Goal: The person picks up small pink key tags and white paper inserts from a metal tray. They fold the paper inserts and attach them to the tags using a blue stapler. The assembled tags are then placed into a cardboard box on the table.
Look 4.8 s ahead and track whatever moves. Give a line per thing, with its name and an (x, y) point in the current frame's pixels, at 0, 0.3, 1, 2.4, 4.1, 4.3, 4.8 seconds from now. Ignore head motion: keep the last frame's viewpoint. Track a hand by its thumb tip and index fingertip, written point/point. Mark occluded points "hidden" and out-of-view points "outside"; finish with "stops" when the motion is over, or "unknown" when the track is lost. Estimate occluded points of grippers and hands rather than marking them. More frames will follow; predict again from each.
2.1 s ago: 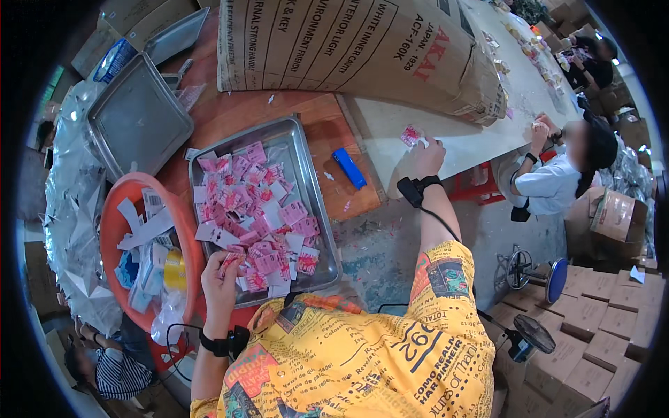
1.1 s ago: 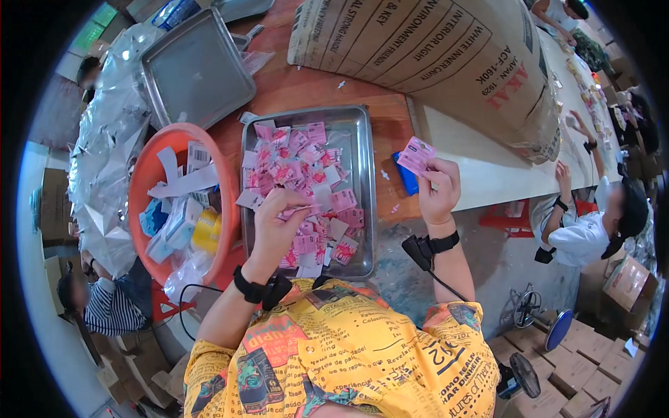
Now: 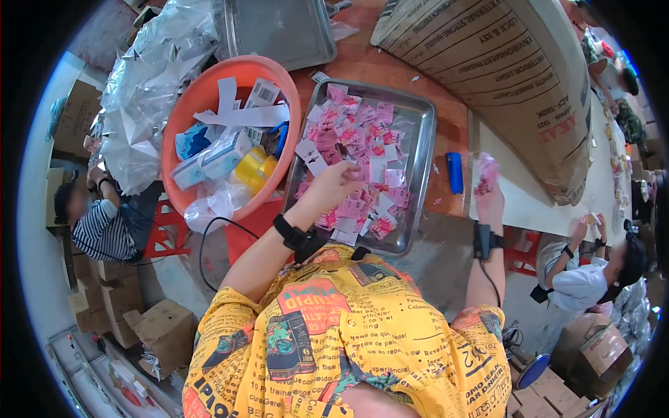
pink tag packet: hidden hidden hidden hidden (353, 120) (347, 141) (346, 168)
left hand: (360, 185)/(360, 171) (345, 191)/(339, 180) (343, 180)/(341, 159) (284, 154)/(284, 143) (328, 143)/(334, 147) (324, 149)/(332, 153) (319, 163)/(334, 155)
right hand: (488, 177)/(485, 175) (447, 143)/(448, 137) (362, 162)/(362, 161) (352, 109)/(348, 106) (374, 127)/(365, 120) (370, 147)/(360, 141) (369, 169)/(365, 169)

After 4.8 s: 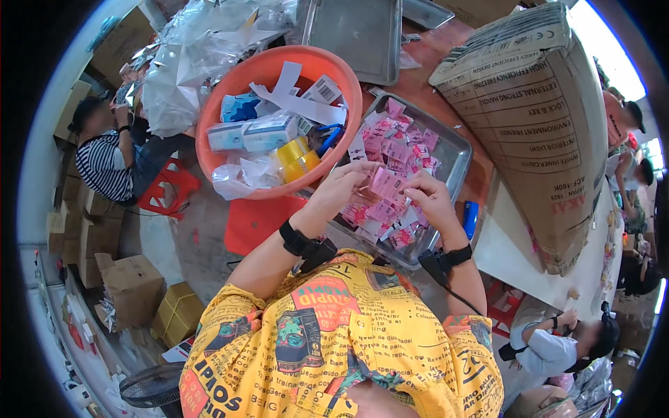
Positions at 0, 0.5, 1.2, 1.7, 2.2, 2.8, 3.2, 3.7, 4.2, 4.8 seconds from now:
pink tag packet: (388, 185) (390, 193) (386, 188) (400, 178) (398, 177) (396, 185) (410, 187) (416, 184) (415, 186) (405, 188)
white paper insert: hidden (411, 186) (390, 170) (386, 178) hidden hidden hidden hidden hidden hidden
left hand: (367, 172)/(380, 170) (379, 195)/(381, 178) (380, 179)/(389, 182) (384, 173)/(400, 187) (395, 173)/(402, 174) (396, 186)/(396, 186) (392, 186)/(397, 187) (394, 194)/(400, 192) (389, 194)/(392, 194) (401, 180)/(402, 180)
right hand: (408, 193)/(404, 191) (409, 196)/(406, 198) (387, 201)/(390, 188) (409, 182)/(409, 177) (404, 184)/(407, 175) (408, 180)/(408, 172) (426, 177)/(426, 174) (438, 176)/(438, 173) (438, 178)/(438, 176) (420, 180)/(418, 176)

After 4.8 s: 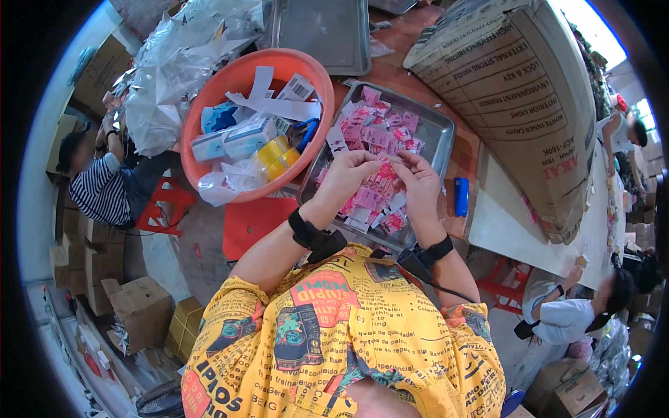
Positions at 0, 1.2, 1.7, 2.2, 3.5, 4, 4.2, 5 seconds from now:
blue stapler: (461, 198) (461, 198) (461, 198) (461, 198) (434, 207) (431, 195) stops
pink tag packet: (386, 170) (391, 175) (395, 178) (398, 195) (410, 195) (404, 187) (402, 191) (402, 194)
white paper insert: hidden (405, 160) (401, 166) (404, 185) (411, 180) (404, 178) (400, 178) (413, 182)
left hand: (379, 163)/(381, 163) (390, 166)/(393, 173) (395, 166)/(397, 171) (402, 181)/(401, 187) (418, 188)/(416, 185) (410, 176)/(408, 175) (408, 182)/(407, 171) (401, 185)/(401, 179)
right hand: (399, 161)/(397, 157) (403, 178)/(401, 162) (405, 177)/(402, 178) (409, 193)/(409, 193) (431, 192)/(429, 205) (423, 191)/(422, 187) (417, 190)/(422, 182) (421, 193)/(425, 181)

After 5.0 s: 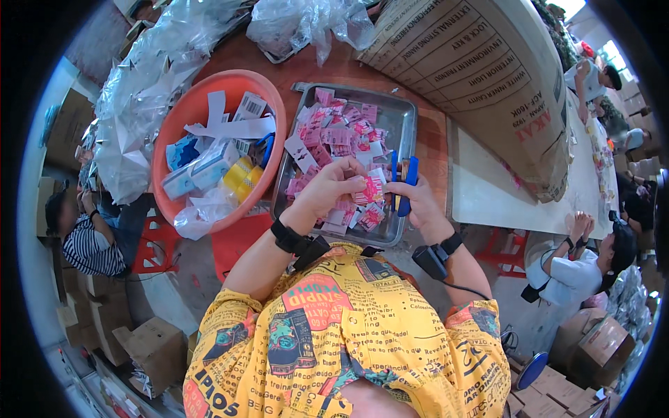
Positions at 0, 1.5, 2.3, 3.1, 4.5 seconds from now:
blue stapler: (406, 182) (400, 175) (399, 193) (396, 198) (397, 200)
pink tag packet: (368, 190) (362, 185) (379, 191) stops
left hand: (365, 182)/(364, 176) (368, 174)/(367, 174) (380, 188)/(383, 180) (379, 189)/(382, 186) (393, 209)/(387, 202)
right hand: (388, 185)/(391, 171) (389, 188)/(391, 172) (395, 178)/(399, 187) (393, 184)/(395, 193) (394, 190)/(398, 196)

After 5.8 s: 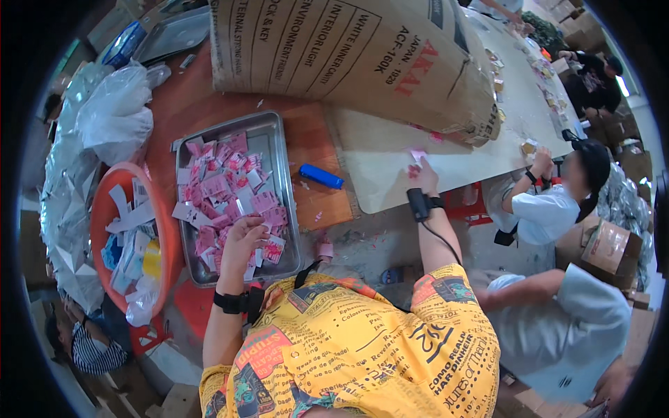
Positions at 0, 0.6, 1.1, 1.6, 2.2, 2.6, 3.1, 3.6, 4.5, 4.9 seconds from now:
large AKAI cardboard box: (366, 57) (366, 57) (366, 57) (366, 57) (390, 37) (402, 37) (394, 37) (391, 24) (335, 25) (335, 25)
pink tag packet: (418, 159) (407, 144) (430, 149) (452, 155) (452, 155) (452, 155) (452, 155) (483, 160) (499, 148) (499, 148)
gold hexagonal box: hidden hidden hidden (500, 113) (500, 113) (500, 113) (500, 113) (500, 113) (495, 118) (474, 96)
left hand: (261, 227)/(261, 221) (226, 246)/(227, 239) (212, 288)/(211, 285) (204, 284)/(203, 278) (377, 170)/(364, 159) (415, 126)/(408, 121) (415, 165)/(406, 130) (467, 169)/(466, 145) (476, 150)/(471, 128) (462, 167)/(455, 146)
right hand: (414, 159)/(410, 159) (412, 132)/(407, 135) (305, 225)/(307, 204) (402, 146)/(405, 143) (488, 125)/(484, 128) (504, 93)/(496, 93) (513, 73)/(505, 71) (504, 83)/(496, 89) (497, 122)/(506, 127) (477, 95)/(483, 97)

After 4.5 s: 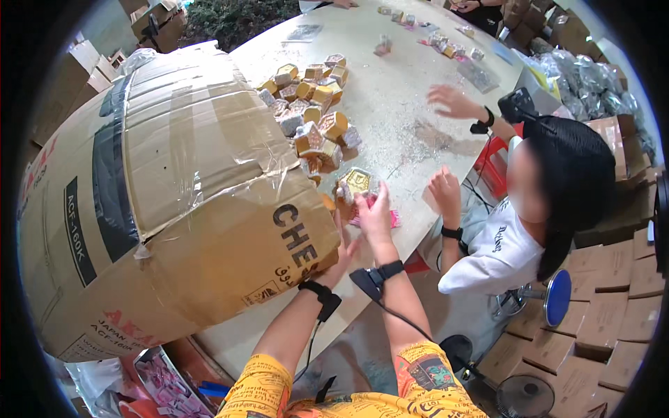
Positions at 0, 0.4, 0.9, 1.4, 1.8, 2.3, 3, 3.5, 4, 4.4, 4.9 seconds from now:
gold hexagonal box: (358, 183) (325, 160) hidden hidden hidden hidden hidden hidden hidden hidden hidden
pink tag packet: hidden hidden hidden hidden outside (189, 405) outside outside (163, 412) stops
white paper insert: hidden hidden hidden hidden hidden (180, 399) outside outside outside stops
left hand: (358, 237)/(339, 212) (349, 274)/(331, 249) (300, 368)/(287, 343) outside outside (196, 408)/(180, 401) outside outside (162, 413)/(165, 410) stops
right hand: (357, 195)/(380, 183) (320, 164)/(339, 149) (324, 291)/(323, 288) (219, 380)/(203, 365) (198, 390)/(195, 384) (184, 394)/(189, 395) (152, 373)/(152, 371) (145, 372)/(146, 369) (152, 404)/(153, 403) (158, 416)/(157, 411) (161, 415)/(154, 414)

